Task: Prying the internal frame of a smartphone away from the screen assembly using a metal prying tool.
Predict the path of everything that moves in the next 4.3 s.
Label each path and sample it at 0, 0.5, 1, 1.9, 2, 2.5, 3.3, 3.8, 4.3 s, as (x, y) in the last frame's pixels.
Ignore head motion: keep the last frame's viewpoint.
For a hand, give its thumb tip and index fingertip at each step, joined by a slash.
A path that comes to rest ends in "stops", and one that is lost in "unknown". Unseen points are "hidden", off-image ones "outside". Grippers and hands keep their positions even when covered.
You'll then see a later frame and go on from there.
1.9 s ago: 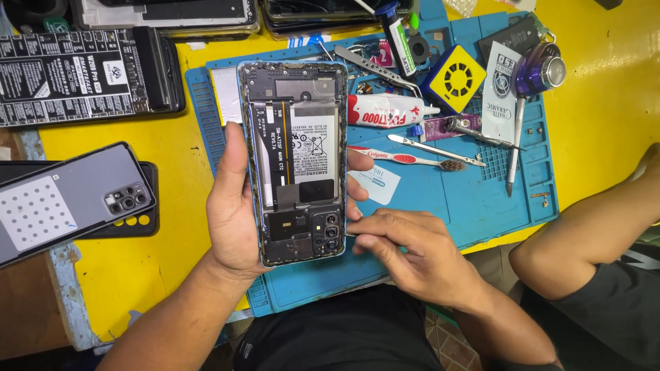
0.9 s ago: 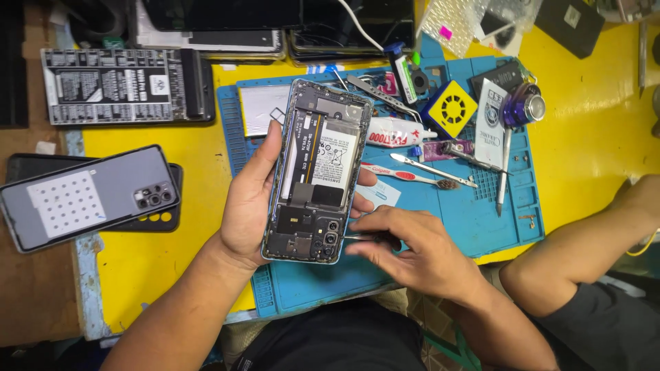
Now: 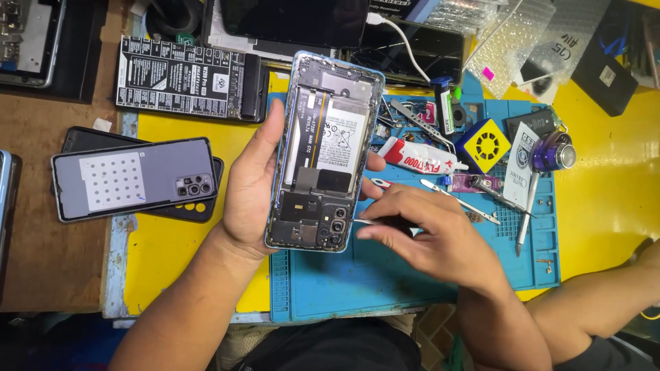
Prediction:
opened smartphone with exposed battery: (325, 153) (330, 139) (322, 152) (325, 151) stops
left hand: (276, 107)/(368, 129) (281, 87)/(377, 121) (283, 108)/(362, 133) (286, 109)/(363, 133) (285, 108)/(362, 131) (285, 109)/(362, 132) stops
right hand: (362, 242)/(363, 222) (366, 225)/(366, 214) (354, 230)/(356, 219) (356, 226)/(355, 211) (354, 227)/(357, 211) (361, 214)/(358, 208) (356, 220)/(364, 205) stops

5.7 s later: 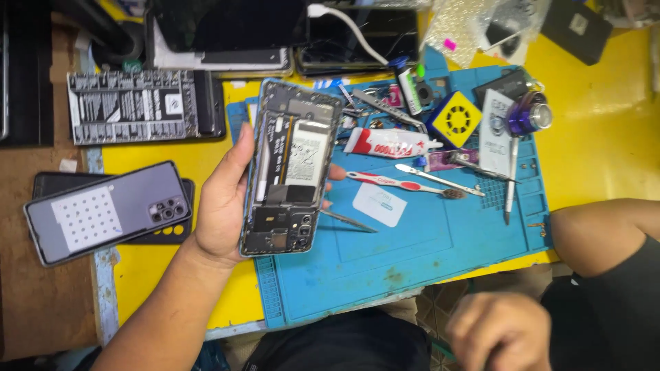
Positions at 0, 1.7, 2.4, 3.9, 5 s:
opened smartphone with exposed battery: (290, 169) (289, 168) (281, 161) (312, 172) (312, 178)
thin metal prying tool: (349, 221) (349, 221) (362, 201) (364, 199) (368, 197)
left hand: (246, 126)/(323, 132) (253, 115)/(326, 135) (234, 122)/(313, 122) (268, 136)/(340, 148) (275, 141)/(339, 153)

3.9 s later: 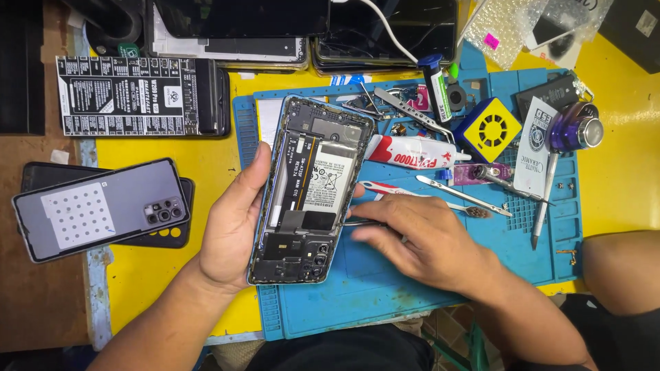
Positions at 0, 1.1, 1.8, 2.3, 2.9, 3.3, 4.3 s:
thin metal prying tool: (367, 224) (372, 222) (367, 223) (368, 221) (368, 218) (370, 218) (421, 193)
left hand: (262, 149)/(344, 166) (271, 153)/(342, 169) (274, 156)/(336, 166) (272, 155)/(336, 165) (268, 155)/(336, 168) (266, 158)/(334, 167) (257, 159)/(328, 165)
right hand: (360, 236)/(355, 214) (356, 242)/(360, 215) (364, 231)/(359, 218) (362, 230)/(356, 217) (366, 222)/(356, 215) (363, 227)/(357, 219) (426, 182)/(422, 177)

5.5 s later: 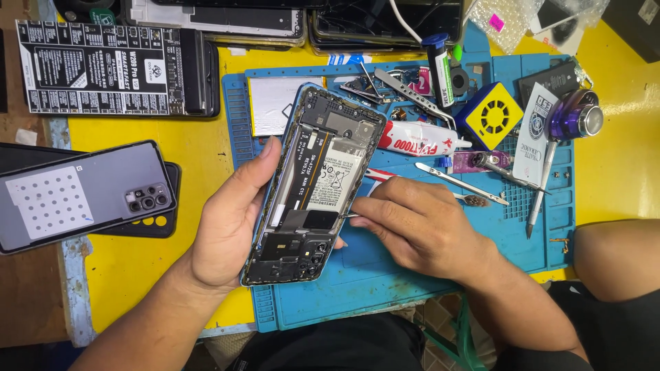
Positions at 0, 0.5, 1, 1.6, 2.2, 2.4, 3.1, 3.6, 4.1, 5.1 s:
opened smartphone with exposed battery: (313, 185) (306, 180) (265, 152) (247, 148) (253, 148) (260, 150) (267, 155) (252, 152) (234, 148) (273, 201)
thin metal prying tool: (357, 215) (354, 216) (349, 223) (334, 231) (328, 232) (328, 233) (323, 250) (342, 233) (368, 282) hidden
left hand: (271, 147)/(341, 163) (261, 139)/(333, 152) (186, 117)/(287, 105) (164, 120)/(285, 98) (182, 119)/(293, 103) (191, 119)/(297, 108) (206, 117)/(304, 112) (184, 112)/(291, 105) (152, 121)/(267, 89) (205, 178)/(317, 141)
right hand: (354, 220)/(355, 206) (358, 219)/(358, 202) (355, 225)/(350, 208) (341, 235)/(338, 220) (334, 231)/(331, 220) (349, 225)/(331, 222) (327, 244)/(328, 239) (350, 236)/(337, 221) (368, 280)/(353, 273) (476, 334)/(482, 334)

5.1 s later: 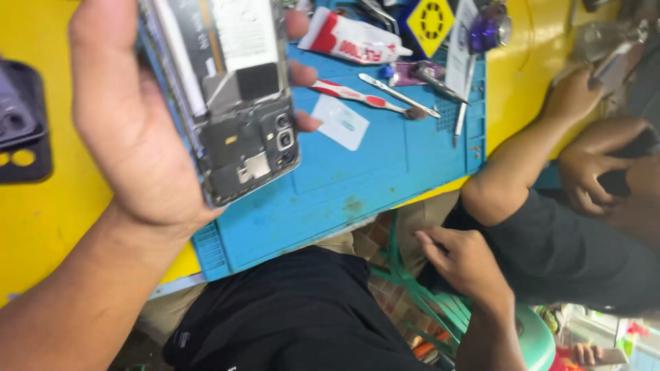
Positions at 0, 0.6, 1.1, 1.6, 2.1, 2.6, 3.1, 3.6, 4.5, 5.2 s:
opened smartphone with exposed battery: (227, 72) (197, 24) (199, 20) (204, 21) (214, 20) (223, 21) (188, 16) outside outside outside
thin metal prying tool: hidden (326, 232) (283, 171) (305, 165) (304, 163) (296, 163) (292, 156) (297, 157) (297, 156) (315, 174)
right hand: (422, 242)/(426, 241) (354, 241)/(323, 208) (307, 174)/(296, 161) (311, 167)/(312, 152) (320, 160)/(309, 151) (310, 160)/(302, 150) (292, 159)/(299, 141) (300, 156)/(289, 158) (295, 161)/(290, 163) (302, 152)/(296, 165)

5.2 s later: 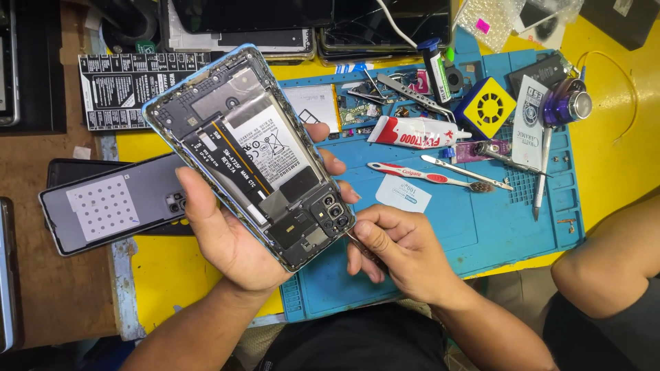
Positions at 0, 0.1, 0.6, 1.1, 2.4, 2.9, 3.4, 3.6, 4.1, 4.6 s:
opened smartphone with exposed battery: (258, 158) (256, 159) (255, 160) (256, 162) (271, 184) (271, 171) (268, 160) (262, 160) (260, 159) (255, 155)
thin metal prying tool: (366, 250) (359, 243) (357, 242) (358, 240) (365, 245) (367, 251) (361, 247) (365, 246) (361, 245) (357, 243)
left hand: (181, 175)/(307, 126) (180, 175)/(301, 125) (178, 176)/(301, 125) (177, 175)/(304, 127) (190, 188)/(337, 155) (197, 176)/(322, 133) (198, 166)/(314, 124) (195, 175)/(315, 128) (195, 174)/(302, 118) (190, 160)/(289, 108)
right hand: (356, 233)/(352, 242) (347, 252)/(355, 237) (347, 249)/(352, 240) (347, 258)/(356, 239) (365, 236)/(351, 248) (365, 244)/(356, 247) (364, 244)/(354, 244) (351, 253)/(359, 242) (343, 254)/(352, 240) (338, 252)/(346, 235)

